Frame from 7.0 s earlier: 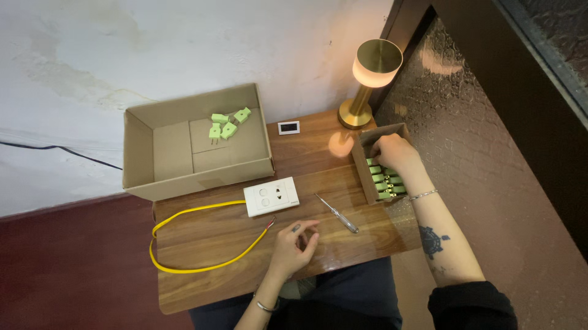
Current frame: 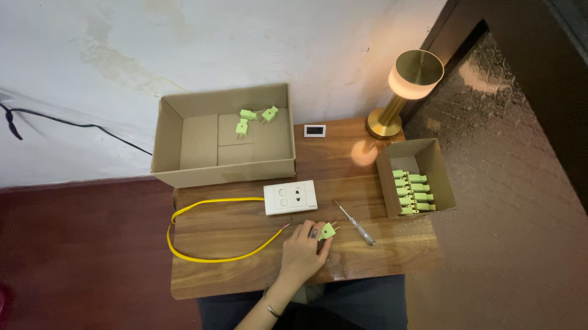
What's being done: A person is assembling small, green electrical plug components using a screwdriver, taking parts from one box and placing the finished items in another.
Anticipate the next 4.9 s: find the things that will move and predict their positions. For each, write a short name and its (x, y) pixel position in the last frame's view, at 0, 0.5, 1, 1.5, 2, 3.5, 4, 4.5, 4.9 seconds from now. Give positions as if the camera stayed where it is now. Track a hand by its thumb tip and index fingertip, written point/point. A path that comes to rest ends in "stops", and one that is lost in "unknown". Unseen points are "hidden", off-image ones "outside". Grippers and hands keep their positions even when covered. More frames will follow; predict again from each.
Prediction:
clear-handled tester screwdriver: (356, 225) (356, 225) (357, 225) (370, 228) (371, 238) (351, 246) (346, 242) (346, 239) (343, 233)

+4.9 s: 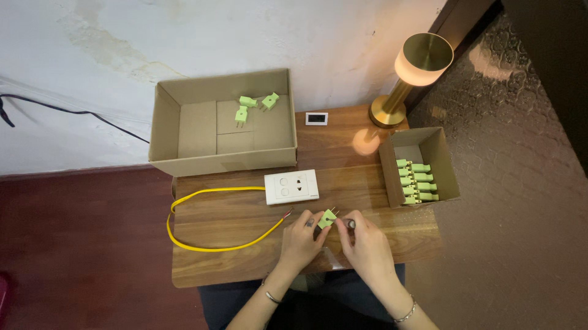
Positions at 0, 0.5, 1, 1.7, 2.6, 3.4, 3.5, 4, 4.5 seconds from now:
clear-handled tester screwdriver: (343, 222) (344, 220) (340, 214) (343, 224) (344, 223) (338, 218) (338, 217) stops
right hand: (337, 224)/(346, 225) (345, 225)/(342, 222) (331, 219)/(335, 213) (346, 227)/(337, 222) (348, 227)/(348, 221) (334, 221)/(328, 205) (333, 218)/(325, 205) (334, 213)/(334, 209) (334, 214)/(331, 213)

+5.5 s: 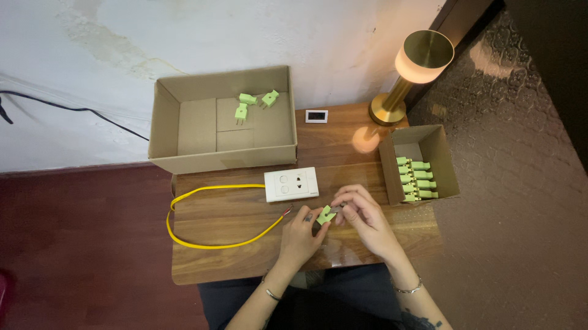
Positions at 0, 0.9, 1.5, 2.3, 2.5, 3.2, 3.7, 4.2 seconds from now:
right hand: (346, 205)/(334, 205) (344, 203)/(334, 204) (333, 208)/(330, 201) (330, 210)/(333, 200) (333, 208)/(332, 201) (335, 210)/(334, 189) (335, 207)/(334, 200) (347, 203)/(331, 194)

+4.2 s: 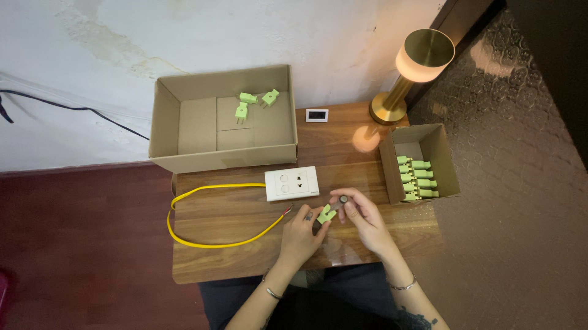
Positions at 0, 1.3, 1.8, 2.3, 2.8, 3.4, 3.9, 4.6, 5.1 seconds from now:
clear-handled tester screwdriver: (338, 204) (338, 205) (338, 204) (337, 203) (339, 203) (338, 202) (360, 202) (373, 199) (373, 197)
right hand: (347, 202)/(332, 193) (330, 209)/(335, 192) (331, 205)/(332, 198) (338, 206)/(333, 188) (336, 202)/(335, 196) (341, 199)/(328, 188) (361, 207)/(362, 200) (376, 220)/(378, 216) (354, 228)/(351, 222)

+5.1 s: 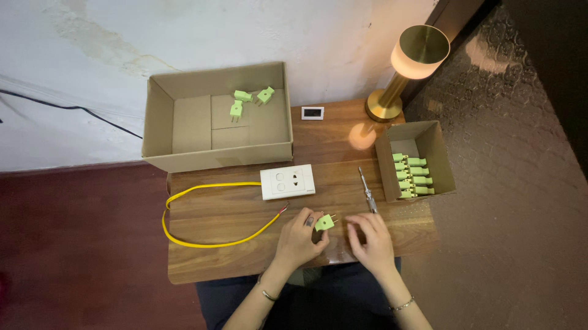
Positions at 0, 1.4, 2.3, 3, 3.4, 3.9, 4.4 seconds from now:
green plug cover: hidden hidden (322, 216) (328, 199) (326, 202) (329, 193) (331, 195)
right hand: (350, 226)/(347, 219) (327, 228)/(325, 212) (328, 227)/(326, 209) (336, 207)/(330, 195) (334, 207)/(326, 201) (338, 205)/(330, 198) (341, 219)/(336, 216)

